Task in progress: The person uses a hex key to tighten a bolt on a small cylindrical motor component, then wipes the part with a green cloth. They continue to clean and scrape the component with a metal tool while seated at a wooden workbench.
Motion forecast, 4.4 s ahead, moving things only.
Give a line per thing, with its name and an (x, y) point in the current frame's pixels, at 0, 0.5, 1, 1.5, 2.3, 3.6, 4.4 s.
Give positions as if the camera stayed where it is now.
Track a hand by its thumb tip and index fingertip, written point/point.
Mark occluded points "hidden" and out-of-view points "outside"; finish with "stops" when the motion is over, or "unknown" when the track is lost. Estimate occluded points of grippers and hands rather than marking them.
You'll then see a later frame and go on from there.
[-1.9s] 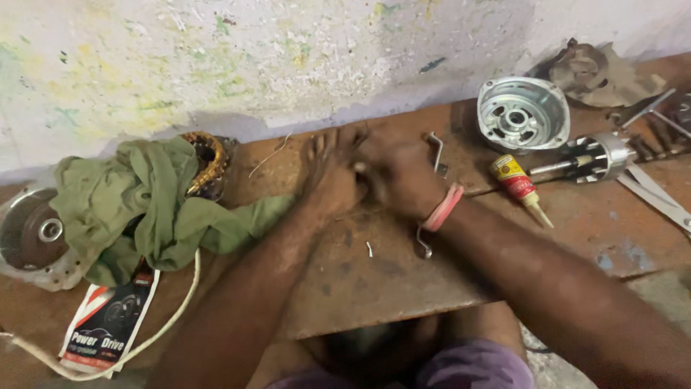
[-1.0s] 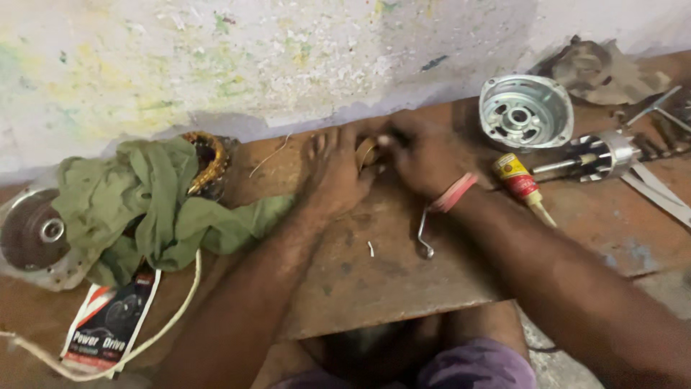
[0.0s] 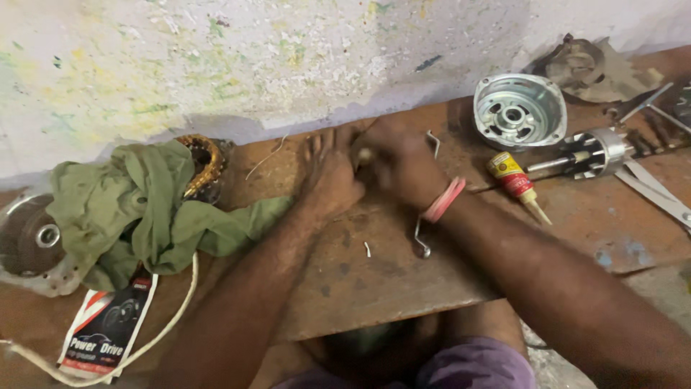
left hand: (364, 171)/(360, 132) (368, 173)/(355, 123) (366, 174)/(365, 130) (373, 170)/(359, 126) (362, 176)/(359, 126) (381, 175)/(362, 129) (355, 176)/(361, 137)
right hand: (370, 152)/(368, 145) (370, 149)/(366, 141) (365, 161)/(360, 154) (376, 151)/(376, 146) (371, 157)/(365, 151) (433, 116)/(447, 109) (401, 153)/(401, 132)

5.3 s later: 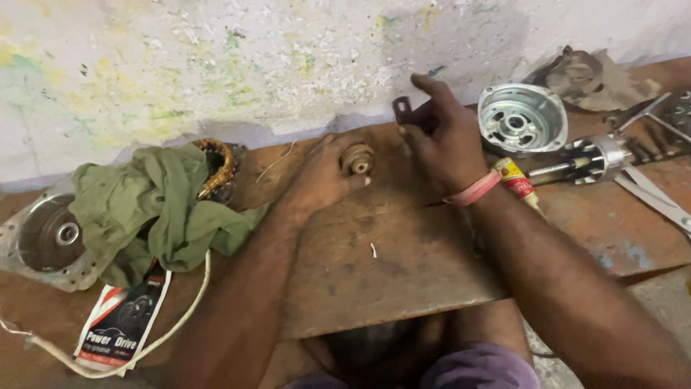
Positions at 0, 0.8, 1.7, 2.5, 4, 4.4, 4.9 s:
flat dark metal scraping tool: (404, 112) (374, 123) (375, 144) (367, 138) (363, 135) (365, 143) (368, 139)
left hand: (367, 184)/(364, 144) (344, 133)/(329, 110) (358, 167)/(347, 125) (360, 164)/(335, 120) (360, 172)/(336, 122) (363, 170)/(335, 120) (358, 174)/(338, 119)
right hand: (403, 130)/(411, 86) (391, 142)/(385, 122) (386, 158)/(375, 121) (378, 164)/(361, 128) stops

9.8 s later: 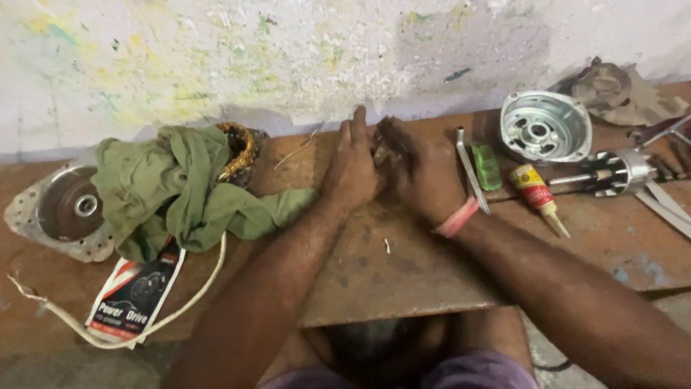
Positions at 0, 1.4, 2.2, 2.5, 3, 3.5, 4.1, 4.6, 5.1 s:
flat dark metal scraping tool: (392, 136) (392, 126) (426, 118) (407, 132) (409, 141) (406, 131) (409, 141) (406, 138) (407, 132)
left hand: (384, 169)/(356, 106) (386, 171)/(356, 105) (381, 172)/(382, 148) (383, 169)/(380, 127) (387, 177)/(374, 123) (384, 177)/(375, 134) stops
right hand: (402, 157)/(391, 120) (395, 155)/(386, 118) (431, 141)/(431, 121) (416, 154)/(415, 115) (413, 152)/(411, 119) (408, 147)/(404, 123) (410, 146)/(411, 119) stops

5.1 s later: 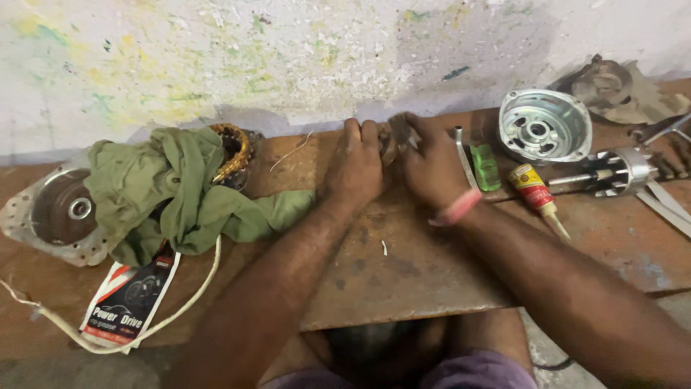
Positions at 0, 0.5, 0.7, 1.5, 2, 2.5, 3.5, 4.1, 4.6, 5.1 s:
flat dark metal scraping tool: (403, 132) (401, 148) (397, 126) (401, 148) (399, 133) (402, 137) (406, 133) (408, 145) (399, 132) (424, 122)
left hand: (376, 157)/(371, 134) (387, 149)/(368, 132) (382, 166)/(369, 135) (370, 148)/(365, 135) (374, 157)/(369, 135) (370, 152)/(367, 136) (383, 173)/(374, 133) (386, 177)/(380, 137) (382, 177)/(380, 135) (383, 165)/(373, 133)
right hand: (405, 148)/(406, 121) (401, 150)/(403, 118) (402, 149)/(404, 118) (401, 151)/(403, 121) (401, 149)/(402, 118) (400, 146)/(406, 118) (410, 145)/(406, 119) (409, 144)/(406, 121) (408, 150)/(401, 124) (423, 141)/(418, 112)

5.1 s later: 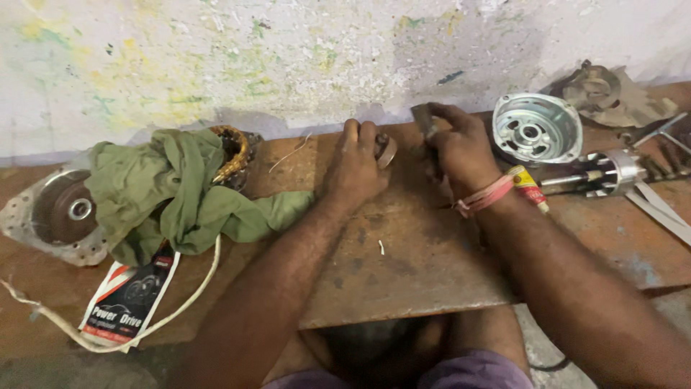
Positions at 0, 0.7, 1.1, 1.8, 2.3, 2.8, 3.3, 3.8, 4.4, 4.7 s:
flat dark metal scraping tool: (425, 123) (400, 135) (402, 145) (394, 132) (405, 129) (434, 120) (430, 117) (429, 113) (406, 135) (395, 149)
left hand: (384, 165)/(375, 133) (386, 175)/(363, 121) (387, 166)/(362, 118) (388, 167)/(363, 120) (387, 174)/(369, 117) (398, 157)/(368, 94) (401, 160)/(378, 94) (396, 177)/(383, 117) (383, 169)/(370, 116) (375, 143)/(366, 109)
right hand: (425, 142)/(419, 113) (412, 152)/(402, 114) (405, 148)/(401, 114) (403, 153)/(396, 116) (419, 137)/(413, 101) (404, 161)/(419, 122) (412, 135)/(417, 127) (428, 132)/(428, 131) (406, 146)/(404, 122) (400, 161)/(395, 129)

